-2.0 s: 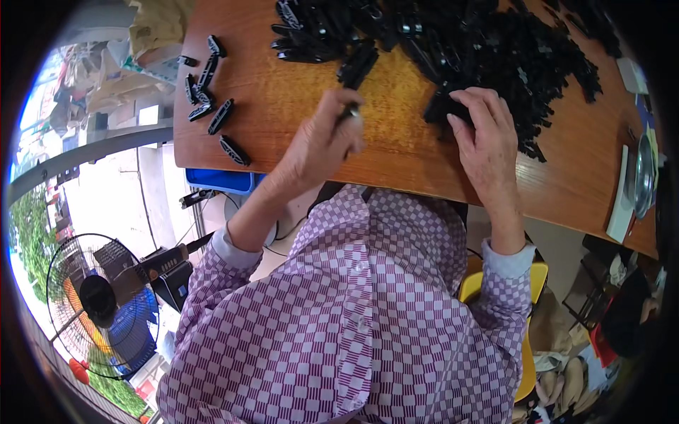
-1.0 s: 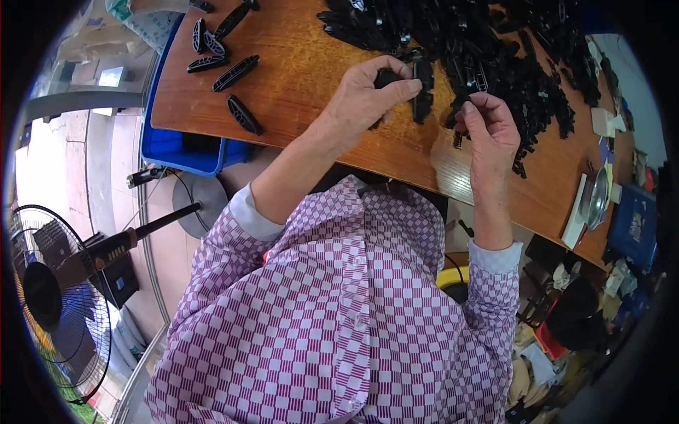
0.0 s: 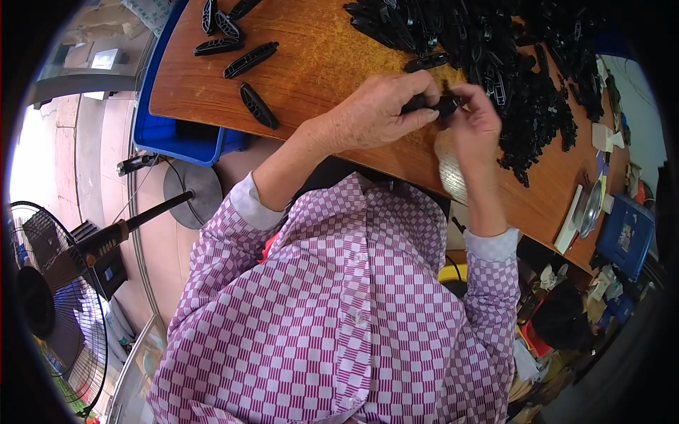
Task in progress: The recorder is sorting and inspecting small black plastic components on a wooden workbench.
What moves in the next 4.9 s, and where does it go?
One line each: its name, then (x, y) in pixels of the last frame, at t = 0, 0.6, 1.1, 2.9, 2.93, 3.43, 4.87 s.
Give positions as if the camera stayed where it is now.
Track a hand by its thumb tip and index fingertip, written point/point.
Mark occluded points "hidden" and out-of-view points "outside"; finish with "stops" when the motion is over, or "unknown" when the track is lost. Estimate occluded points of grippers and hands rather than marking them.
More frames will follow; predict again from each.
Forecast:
black oblong plastic clip: (396, 100) (387, 112) (400, 114) (197, 96) stops
black oblong plastic clip: (430, 104) (424, 95) (440, 114) hidden hidden hidden hidden
black oblong plastic clip: (425, 63) (425, 63) (425, 63) (441, 71) (440, 71) (431, 100) hidden
small black plastic insert: hidden hidden hidden (482, 135) (481, 134) (453, 116) hidden
left hand: (430, 113)/(426, 99) (414, 87)/(415, 85) (433, 123)/(431, 108) (420, 78)/(415, 59) (421, 81)/(415, 61) (435, 126)/(426, 88) (359, 111)/(371, 92)
right hand: (446, 100)/(449, 89) (447, 108)/(446, 102) (449, 123)/(451, 112) (494, 134)/(487, 122) (492, 135)/(486, 122) (454, 121)/(454, 116) (463, 160)/(476, 153)

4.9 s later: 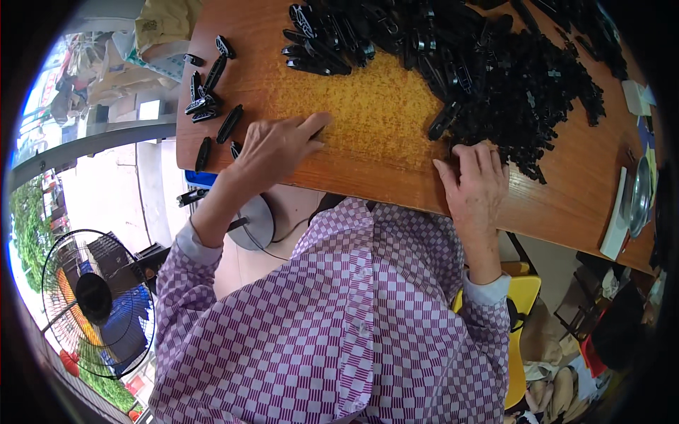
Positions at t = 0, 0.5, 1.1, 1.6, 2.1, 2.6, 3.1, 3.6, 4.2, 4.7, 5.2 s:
black oblong plastic clip: hidden hidden (362, 138) (364, 137) (386, 130) (429, 163) (432, 133) (390, 131) (347, 131) (339, 145) (366, 162)
black oblong plastic clip: (443, 120) (443, 120) (443, 120) (443, 120) (443, 120) (443, 120) (443, 120) (427, 110) (383, 108) (373, 122) (398, 138)
small black plastic insert: hidden (473, 151) (434, 135) (415, 132) hidden hidden hidden hidden hidden hidden hidden
left hand: (320, 139)/(327, 119) (420, 78)/(438, 69) (380, 117)/(391, 117) (388, 134)/(398, 106) (405, 141)/(413, 110) (431, 193)/(439, 132) (431, 150)/(436, 129) (417, 124)/(407, 105) (401, 133)/(383, 98) (392, 148)/(375, 101) (408, 162)/(402, 111)
right hand: (448, 162)/(461, 152) (478, 163)/(485, 158) (444, 150)/(439, 141) (424, 140)/(423, 130) (422, 149)/(423, 143) (426, 179)/(433, 151) (460, 158)/(461, 144) (462, 137)/(470, 131) (432, 117)/(432, 114) (389, 130)/(392, 126) (394, 149)/(400, 123)

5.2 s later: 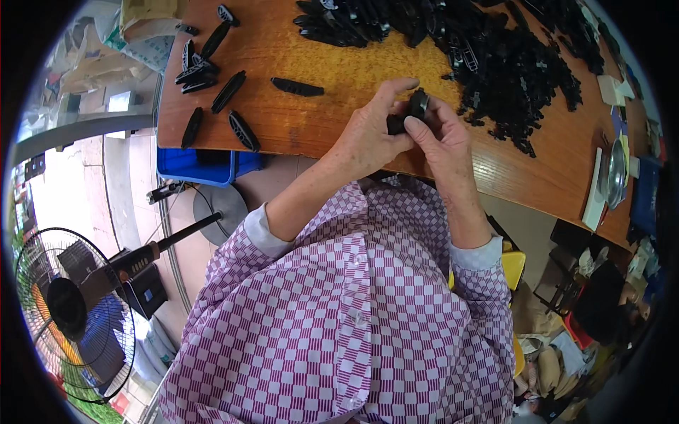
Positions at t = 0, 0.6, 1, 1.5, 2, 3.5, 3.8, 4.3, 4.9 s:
black oblong plastic clip: (396, 124) hidden hidden hidden (250, 90) stops
black oblong plastic clip: (417, 107) (361, 106) (349, 99) (332, 91) stops
black oblong plastic clip: hidden hidden hidden hidden (427, 67) (428, 121) (448, 146) (377, 85) hidden
left hand: (418, 135)/(414, 86) (360, 122)/(364, 97) (350, 125)/(358, 106) (439, 50)/(464, 50) (441, 66)/(429, 62) (420, 147)/(426, 101) (429, 164)/(451, 126) (376, 104)/(380, 74) (298, 37)/(306, 22)
right hand: (409, 119)/(412, 96) (471, 108)/(477, 100) (471, 103)/(477, 97) (478, 106)/(483, 99) (474, 92)/(472, 90) (425, 138)/(427, 112) (444, 156)/(447, 142) (459, 122)/(474, 114) (473, 105)/(472, 95)

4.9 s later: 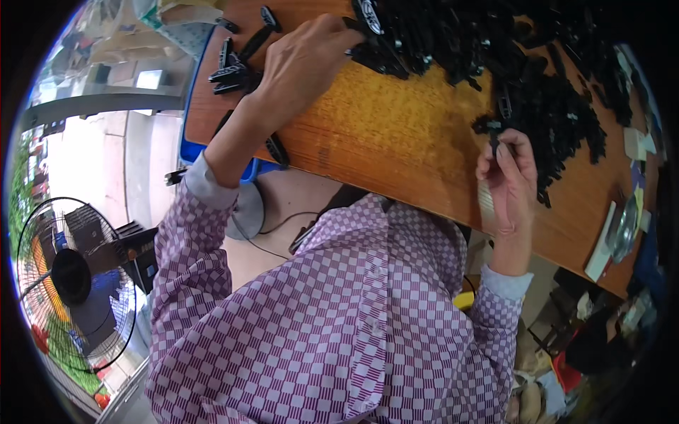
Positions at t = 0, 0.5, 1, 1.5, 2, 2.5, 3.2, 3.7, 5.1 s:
black oblong plastic clip: hidden (385, 67) (451, 112) (466, 135) (465, 169) (395, 133) (406, 132) (413, 131) (409, 139)
black oblong plastic clip: hidden hidden (373, 61) (373, 61) (373, 61) (373, 61) (387, 66) (430, 124) (431, 134)
small black plastic insert: (494, 136) (480, 151) (456, 125) hidden hidden hidden hidden hidden hidden
left hand: (341, 51)/(352, 37) (378, 55)/(390, 45) (437, 132)/(438, 96) (449, 153)/(457, 119) (448, 187)/(466, 143) (398, 141)/(400, 126) (387, 83)/(380, 64) (437, 151)/(430, 113) (415, 154)/(430, 121)
right hand: (501, 148)/(502, 139) (481, 158)/(484, 147) (461, 133)/(463, 128) (466, 146)/(471, 135) (452, 176)/(457, 158) (503, 136)/(505, 122) (503, 130)/(506, 127) (450, 142)/(451, 134) (457, 149)/(467, 137)

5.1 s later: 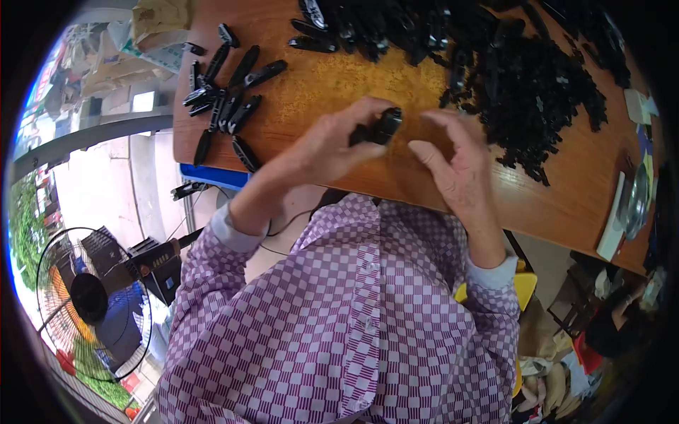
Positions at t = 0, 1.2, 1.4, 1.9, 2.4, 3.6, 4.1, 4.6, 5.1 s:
black oblong plastic clip: (361, 135) (272, 96) stops
black oblong plastic clip: (386, 125) (267, 125) stops
black oblong plastic clip: (313, 45) (368, 104) (384, 117) (393, 124) (414, 132) (291, 128) stops
black oblong plastic clip: hidden hidden hidden hidden hidden (315, 11) (316, 12) (402, 115) (445, 169)
small black plastic insert: hidden (446, 123) (420, 123) hidden hidden hidden hidden hidden hidden
small black plastic insert: hidden hidden hidden hidden hidden hidden hidden (473, 161) (460, 171)
left hand: (377, 148)/(389, 110) (388, 113)/(376, 89) (409, 140)/(397, 104) (412, 143)/(397, 107) (418, 158)/(416, 108) (308, 43)/(314, 32) (309, 40)/(312, 23) (394, 111)/(404, 93) (436, 162)/(447, 142)
right hand: (422, 136)/(433, 121) (453, 136)/(453, 123) (424, 132)/(424, 126) (414, 131)/(416, 127) (411, 142)/(416, 118) (474, 112)/(474, 101) (480, 107)/(484, 99) (476, 172)/(481, 175) (458, 179)/(465, 188)

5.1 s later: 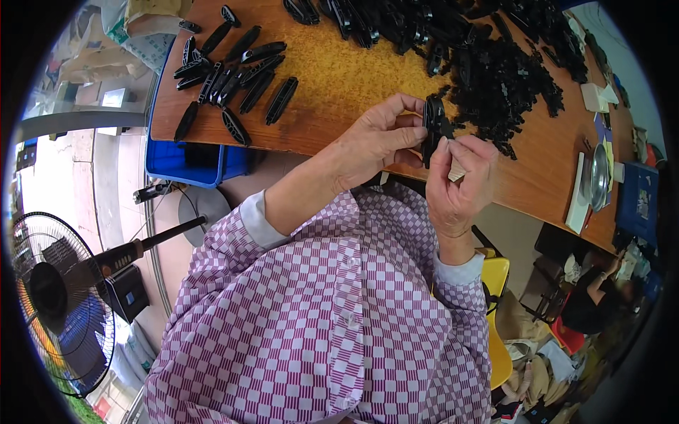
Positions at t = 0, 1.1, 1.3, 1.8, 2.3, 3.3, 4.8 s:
black oblong plastic clip: (433, 129) (420, 124) (419, 121) (421, 124) (419, 129) (410, 117) hidden
left hand: (422, 127)/(430, 111) (414, 130)/(418, 106) (413, 131)/(416, 103) (412, 133)/(415, 102) (414, 154)/(421, 113) (404, 146)/(409, 97) (363, 80)/(367, 56)
right hand: (443, 141)/(454, 142) (426, 135)/(433, 130) (423, 137)/(432, 130) (428, 136)/(437, 132) (416, 142)/(427, 143) (414, 134)/(419, 132) (454, 102)/(450, 84)

